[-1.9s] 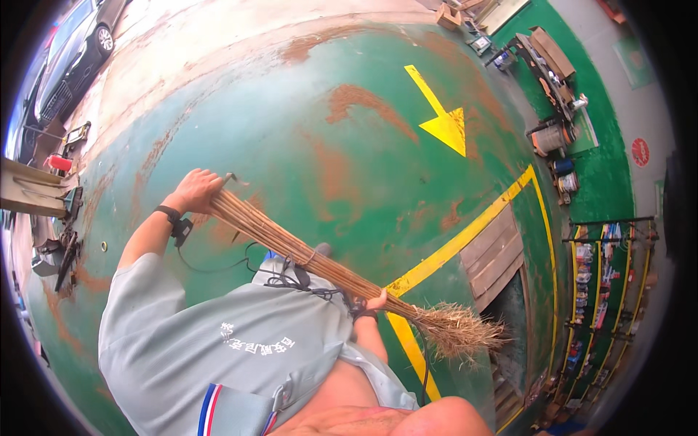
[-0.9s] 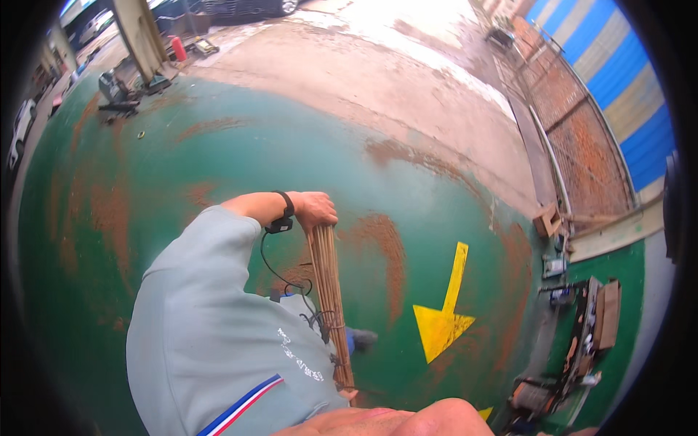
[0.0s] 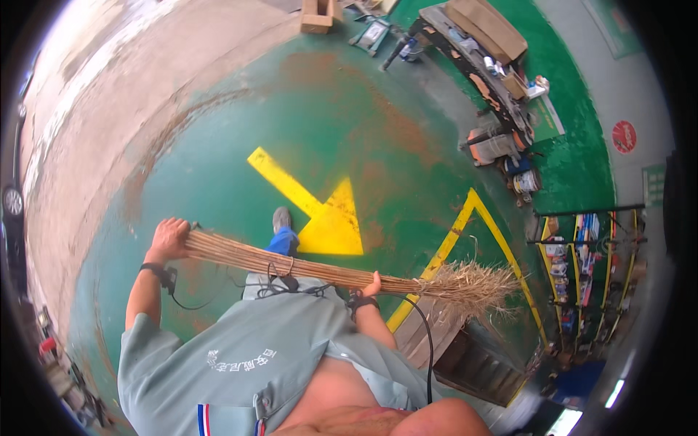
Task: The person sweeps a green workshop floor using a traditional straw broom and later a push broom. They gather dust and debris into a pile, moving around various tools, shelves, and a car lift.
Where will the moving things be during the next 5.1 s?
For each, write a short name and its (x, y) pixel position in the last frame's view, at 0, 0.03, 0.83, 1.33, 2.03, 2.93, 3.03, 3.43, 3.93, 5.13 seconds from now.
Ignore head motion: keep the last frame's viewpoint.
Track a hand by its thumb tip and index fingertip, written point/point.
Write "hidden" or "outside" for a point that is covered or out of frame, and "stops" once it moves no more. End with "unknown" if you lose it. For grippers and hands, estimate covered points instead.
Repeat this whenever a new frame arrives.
straw broom: (349, 278) (348, 268) (393, 131) (435, 75) (450, 33) (457, 51) (458, 50) (458, 50) (462, 60) (405, 102)
left hand: (192, 254)/(181, 233) (194, 238)/(184, 217) (250, 84)/(245, 67) (305, 32)/(301, 20) outside (345, 23)/(341, 19) (345, 24)/(340, 21) (374, 27)/(374, 24) (443, 42)/(454, 35) (390, 93)/(392, 89)
right hand: (375, 271)/(362, 270) (377, 262)/(363, 259) (404, 128)/(393, 131) (441, 69)/(433, 71) (448, 23)/(445, 27) (443, 30)/(439, 37) (447, 35)/(441, 39) (465, 77)/(460, 78) (451, 125)/(447, 121) (384, 95)/(383, 98)

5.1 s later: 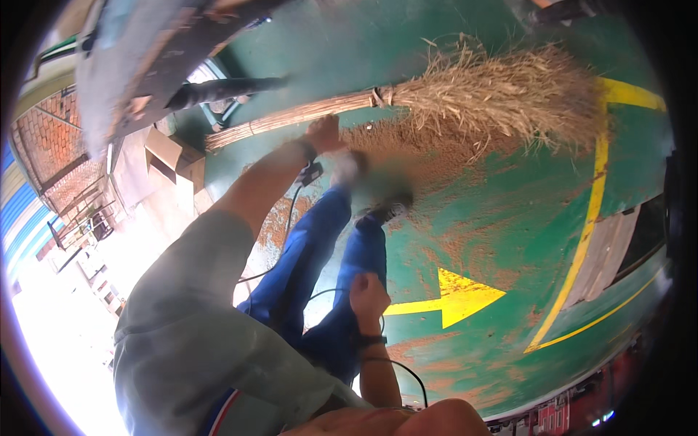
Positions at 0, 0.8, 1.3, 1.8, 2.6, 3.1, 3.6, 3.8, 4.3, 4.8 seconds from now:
straw broom: (376, 98) (377, 148) (241, 335) hidden hidden hidden hidden hidden hidden hidden
left hand: (344, 143)/(335, 119) (359, 167)/(357, 146) (257, 324)/(255, 296) (79, 323)/(50, 291) unknown
right hand: (361, 276)/(366, 279) (382, 273)/(387, 272) (325, 291)/(319, 270) unknown

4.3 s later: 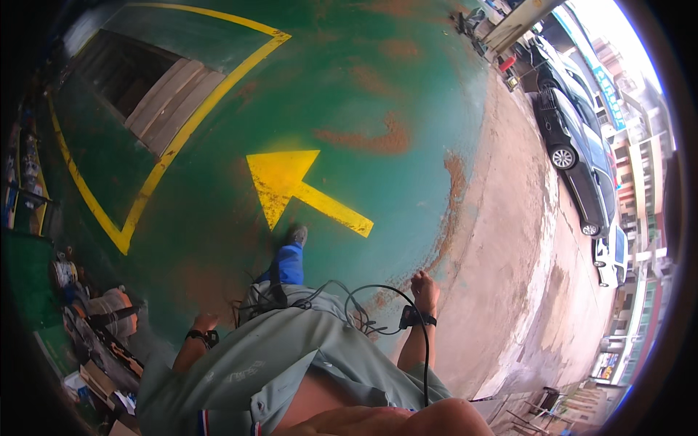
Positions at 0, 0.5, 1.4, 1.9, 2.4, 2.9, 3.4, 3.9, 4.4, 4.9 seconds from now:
left hand: (217, 318)/(215, 320) (278, 167)/(273, 172) (378, 124)/(373, 126) (439, 73)/(435, 74) (436, 72)/(431, 72) (460, 40)/(458, 40) (463, 45)/(460, 45) (465, 40)/(464, 41) (475, 25)/(474, 25) (508, 60)/(510, 63)
right hand: (426, 275)/(421, 272) (436, 303)/(433, 300) (509, 184)/(504, 185) (507, 175)/(507, 173) (529, 122)/(529, 121) (524, 106)/(523, 103) (528, 81)/(528, 81) (523, 51)/(522, 54) (514, 38)/(513, 39) (505, 29)/(503, 30)

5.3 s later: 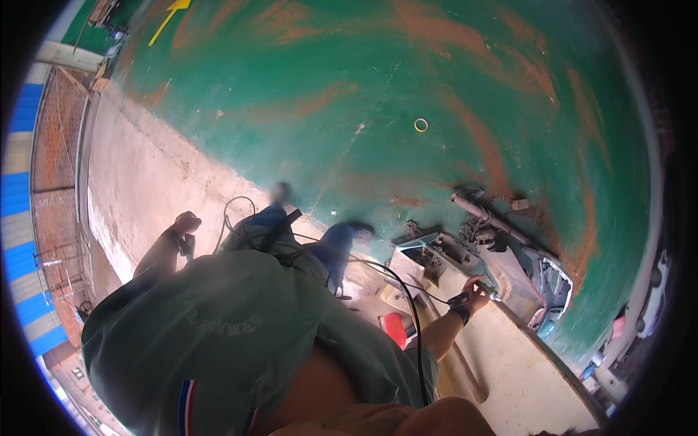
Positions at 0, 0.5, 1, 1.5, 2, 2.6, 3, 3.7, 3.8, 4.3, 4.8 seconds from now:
push broom with light blue head: (453, 267) (400, 182) (326, 63) (203, 56) (228, 52) (263, 107) (260, 119) (249, 119) (243, 118) (226, 93) (205, 108)
yellow tape roll: (420, 125) (420, 125) (420, 125) (420, 125) (420, 125) (420, 125) (420, 125) (416, 61) (421, 50) (370, 5) outside
left hand: (200, 222)/(196, 223) (198, 213)/(198, 218) (170, 197)/(171, 205) (162, 63)/(175, 73) (225, 43)/(223, 47) (224, 112)/(219, 112) (211, 123)/(201, 121) (213, 120)/(203, 129) (208, 123)/(198, 135) (203, 94)/(202, 110) (185, 102)/(186, 115)
right hand: (493, 288)/(489, 282) (381, 153)/(382, 149) (276, 76)/(276, 79) (177, 64)/(178, 70) (314, 55)/(312, 58) (411, 138)/(416, 137) (410, 133)/(415, 132) (423, 59)/(425, 61) (425, 50)/(425, 52) (369, 8)/(372, 8) outside

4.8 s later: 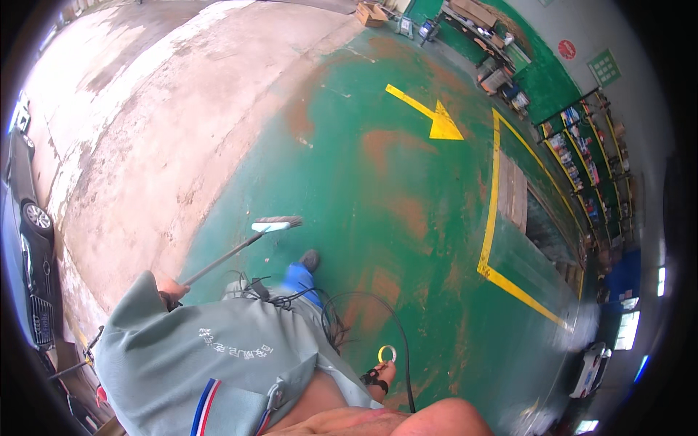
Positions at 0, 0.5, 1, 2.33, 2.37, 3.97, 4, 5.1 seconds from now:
push broom with light blue head: (221, 259) (237, 203) (291, 95) (356, 19) (358, 19) (390, 8) (391, 11) (399, 13)
yellow tape roll: (387, 354) (440, 182) (418, 192) (439, 40) (447, 31) hidden hidden hidden
left hand: (187, 288)/(176, 289) (215, 241)/(206, 251) (265, 105)/(251, 112) (340, 14)/(332, 15) (341, 14)/(334, 15) outside outside outside
right hand: (389, 360)/(386, 363) (443, 181)/(441, 186) (422, 188)/(420, 192) (439, 40)/(440, 40) (446, 29)/(447, 30) (388, 9)/(389, 9) stops

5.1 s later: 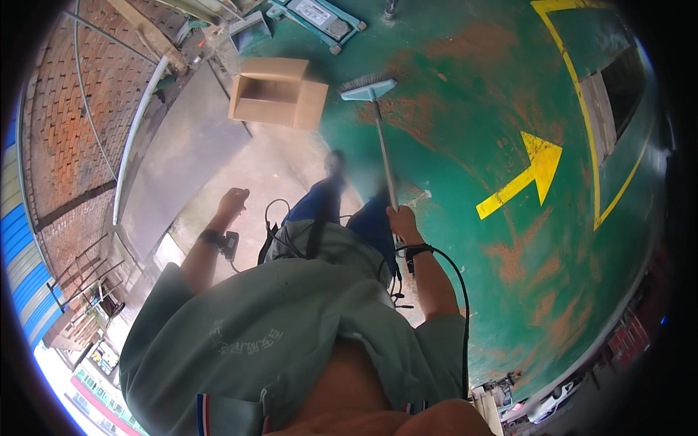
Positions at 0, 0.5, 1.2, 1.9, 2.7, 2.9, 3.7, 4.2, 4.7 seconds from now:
push broom with light blue head: (384, 153) (358, 121) (497, 211) (390, 77) (515, 140) (463, 67) (539, 128) (463, 30) (544, 120)
left hand: (247, 192)/(245, 195) (247, 224)/(242, 230) (288, 163)/(281, 162) (260, 113)/(252, 116) (313, 128)/(298, 131) (329, 105)/(314, 108) (366, 49)/(355, 53) (365, 76)/(352, 80) (432, 47)/(420, 44)
right hand: (387, 208)/(392, 216) (369, 147)/(368, 153) (481, 211)/(478, 214) (400, 92)/(400, 99) (502, 155)/(506, 163) (469, 96)/(468, 101) (528, 128)/(530, 133) (468, 47)/(473, 53) (552, 140)/(551, 141)

